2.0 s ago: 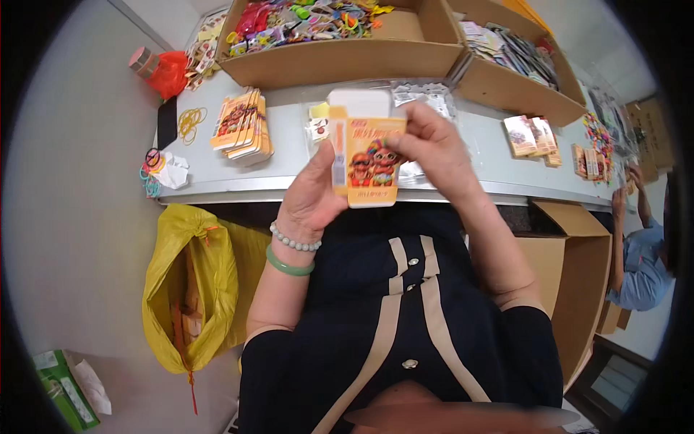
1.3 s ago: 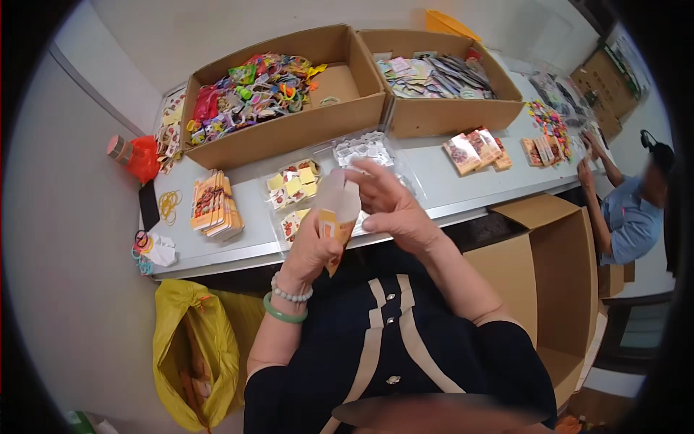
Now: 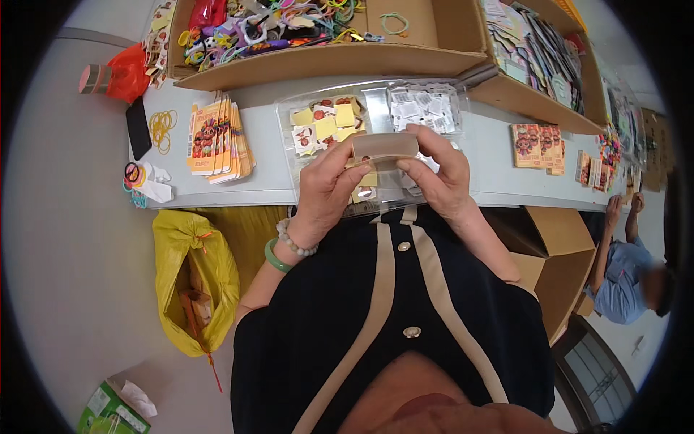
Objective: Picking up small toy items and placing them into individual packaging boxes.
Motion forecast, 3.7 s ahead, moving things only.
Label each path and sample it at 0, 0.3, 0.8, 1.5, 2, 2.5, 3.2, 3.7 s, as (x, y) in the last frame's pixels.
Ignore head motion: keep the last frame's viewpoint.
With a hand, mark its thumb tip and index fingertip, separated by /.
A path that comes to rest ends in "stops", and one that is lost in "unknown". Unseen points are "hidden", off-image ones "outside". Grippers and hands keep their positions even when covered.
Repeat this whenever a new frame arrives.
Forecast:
orange cartoon packaging box: (384, 152) (372, 149) (381, 161) (373, 164) (380, 167) (373, 172) (380, 172) (387, 160)
left hand: (366, 167)/(363, 141) (355, 164)/(335, 124) (362, 170)/(361, 135) (372, 164)/(361, 130) (375, 157)/(365, 122) (370, 153)/(369, 122) (370, 148)/(371, 123) (369, 119)/(376, 108)
right hand: (402, 166)/(409, 126) (392, 160)/(399, 126) (402, 160)/(402, 146) (399, 163)/(394, 149) (396, 138)/(384, 132) (394, 154)/(382, 130) (410, 146)/(399, 131) (420, 155)/(402, 137)

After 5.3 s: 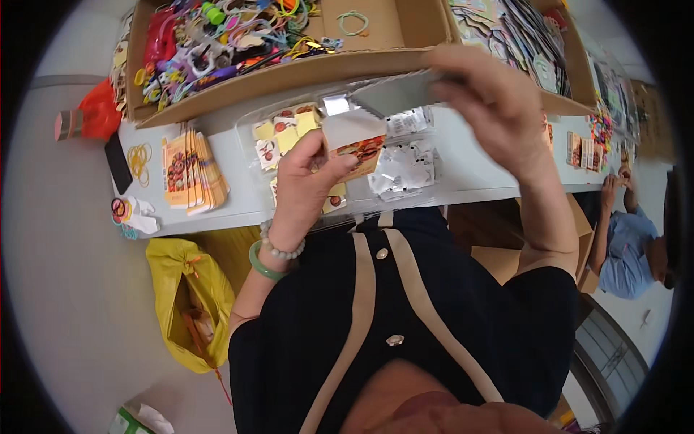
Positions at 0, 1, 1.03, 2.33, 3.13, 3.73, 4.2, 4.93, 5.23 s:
orange cartoon packaging box: (355, 146) (322, 166) (322, 165) (337, 149) (330, 158) (314, 160) (317, 158) (331, 159) (362, 181)
flat gray foil packet: (393, 93) (343, 155) (346, 157) (332, 138) (329, 151) (311, 149) (317, 148) (330, 147) (363, 166)
left hand: (352, 160)/(347, 142) (331, 178)/(325, 151) (335, 182)/(330, 155) (341, 170)/(336, 143) (332, 176)/(327, 150) (311, 169)/(308, 142) (317, 170)/(312, 144) (329, 174)/(326, 152) (347, 187)/(349, 148)
right hand: (449, 81)/(436, 57) (364, 47)/(344, 30) (363, 37)/(348, 25) (338, 96)/(327, 80) (359, 138)/(344, 125) (396, 114)/(395, 107) (379, 121)/(376, 107) (390, 100)/(386, 95) (385, 106)/(381, 105)

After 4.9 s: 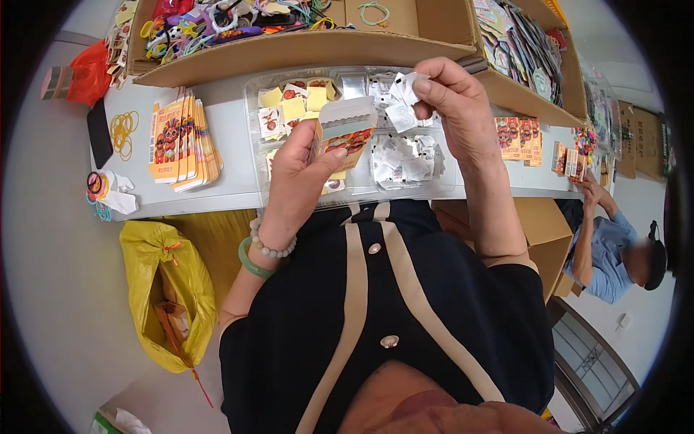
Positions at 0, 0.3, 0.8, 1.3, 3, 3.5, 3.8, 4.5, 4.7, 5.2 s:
orange cartoon packaging box: (346, 136) (382, 159) (409, 135) (417, 134) (250, 179) (270, 161) (276, 161) (329, 147) (330, 143) (355, 128)
flat gray foil packet: (347, 124) (385, 143) (413, 127) (420, 123) (244, 171) (268, 155) (274, 151) (312, 138) hidden hidden
small white label: (406, 89) (401, 96) (429, 83) (441, 94) hidden hidden hidden hidden hidden hidden
yellow-backed square sticker: hidden hidden hidden hidden hidden hidden (335, 96) (326, 129) (336, 130) (349, 131)
left hand: (344, 151)/(341, 128) (366, 163)/(371, 124) (399, 145)/(402, 116) (412, 142)/(416, 119) (242, 199)/(229, 158) (266, 180)/(257, 149) (272, 177)/(268, 146) (328, 156)/(325, 130) (337, 160)/(334, 136) (351, 148)/(348, 115)
right hand: (418, 84)/(413, 79) (409, 89)/(405, 88) (443, 79)/(442, 75) (453, 94)/(452, 84) (398, 133)/(387, 121) (339, 91)/(344, 82) (343, 90)/(340, 86) (350, 124)/(345, 119) (352, 143)/(335, 136) (390, 120)/(368, 109)

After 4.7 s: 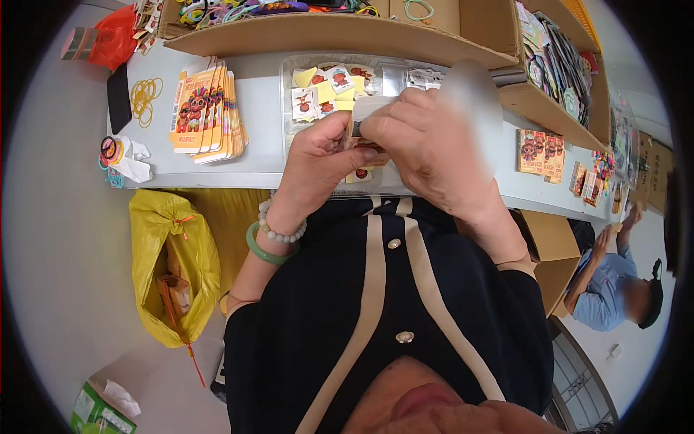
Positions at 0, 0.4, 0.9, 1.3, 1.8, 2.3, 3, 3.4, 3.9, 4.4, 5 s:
orange cartoon packaging box: (367, 132) (395, 121) (409, 110) (400, 103) (410, 135) (403, 142) (404, 140) (398, 141) (398, 142) (496, 130) (553, 160)
orange cartoon packaging box: (191, 111) (191, 111) (191, 111) (191, 111) (191, 111) (191, 111) (191, 111) (191, 111) (191, 111) (191, 111) (212, 106)
yellow-backed square sticker: (377, 119) (388, 123) (400, 113) hidden hidden hidden hidden hidden hidden hidden hidden
left hand: (371, 150)/(370, 125) (388, 140)/(388, 106) (391, 114)/(401, 96) (394, 107)/(401, 86) (409, 126)/(406, 96) (400, 127)/(394, 87) (403, 130)/(397, 85) (398, 121)/(392, 81) (394, 112)/(395, 89) (379, 105)/(385, 89) (207, 85)/(186, 79)
right hand: (391, 135)/(376, 125) (433, 118)/(410, 104) (426, 115)/(406, 106) (425, 124)/(415, 101) (426, 115)/(413, 102) (425, 117)/(414, 104) (417, 106)/(401, 97) (415, 117)/(396, 98) (420, 128)/(406, 105) (503, 129)/(509, 105) (534, 130)/(538, 124)

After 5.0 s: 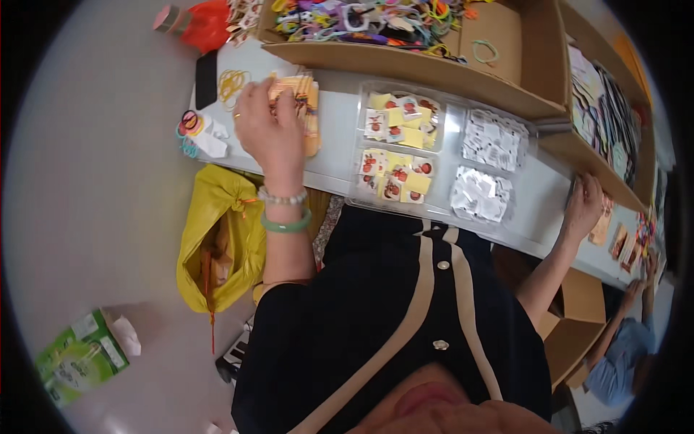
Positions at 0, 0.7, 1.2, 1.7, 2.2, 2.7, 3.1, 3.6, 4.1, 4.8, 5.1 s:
orange cartoon packaging box: (594, 212) (581, 195) stops
orange cartoon packaging box: (291, 109) (318, 105) (441, 166) (436, 171) (441, 164) (447, 149) (445, 151) (456, 151) (440, 181) (444, 183) (449, 179)
left hand: (290, 90)/(272, 81) (347, 132)/(292, 84) (441, 149)/(460, 143) (457, 179)/(458, 144) (435, 131)/(450, 129) (448, 148)/(451, 125) (444, 158)/(430, 116) (447, 156)/(449, 123) (446, 165)/(448, 145) (445, 162)/(452, 140) (440, 160)/(445, 149)
right hand: (580, 179)/(584, 174) (501, 163)/(497, 144) (462, 150)/(469, 122) (464, 194)/(461, 155) (469, 168)/(465, 137) (471, 152)/(484, 135) (473, 156)/(473, 134) (481, 160)/(483, 139) (464, 169)/(462, 160) (481, 173)/(476, 165) (481, 165)/(477, 143)

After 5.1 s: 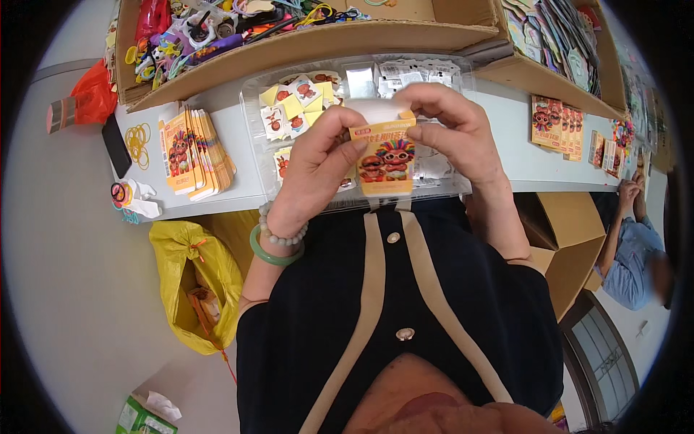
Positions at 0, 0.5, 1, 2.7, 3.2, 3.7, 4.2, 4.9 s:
orange cartoon packaging box: (384, 152) (367, 153) (360, 155) (355, 159) (357, 168) (352, 98) (347, 92) (338, 79)
left hand: (362, 141)/(364, 126) (361, 134)/(352, 98) (352, 128)/(340, 90) (346, 128)/(347, 102) (329, 115)/(339, 108) (348, 123)/(357, 92) (339, 108)/(344, 84) (331, 100)/(340, 82)
right hand: (413, 130)/(399, 107) (377, 124)/(371, 112) (379, 121)/(364, 106) (379, 128)/(359, 108) (388, 131)/(365, 110) (394, 111)/(378, 77) (371, 1)/outside outside

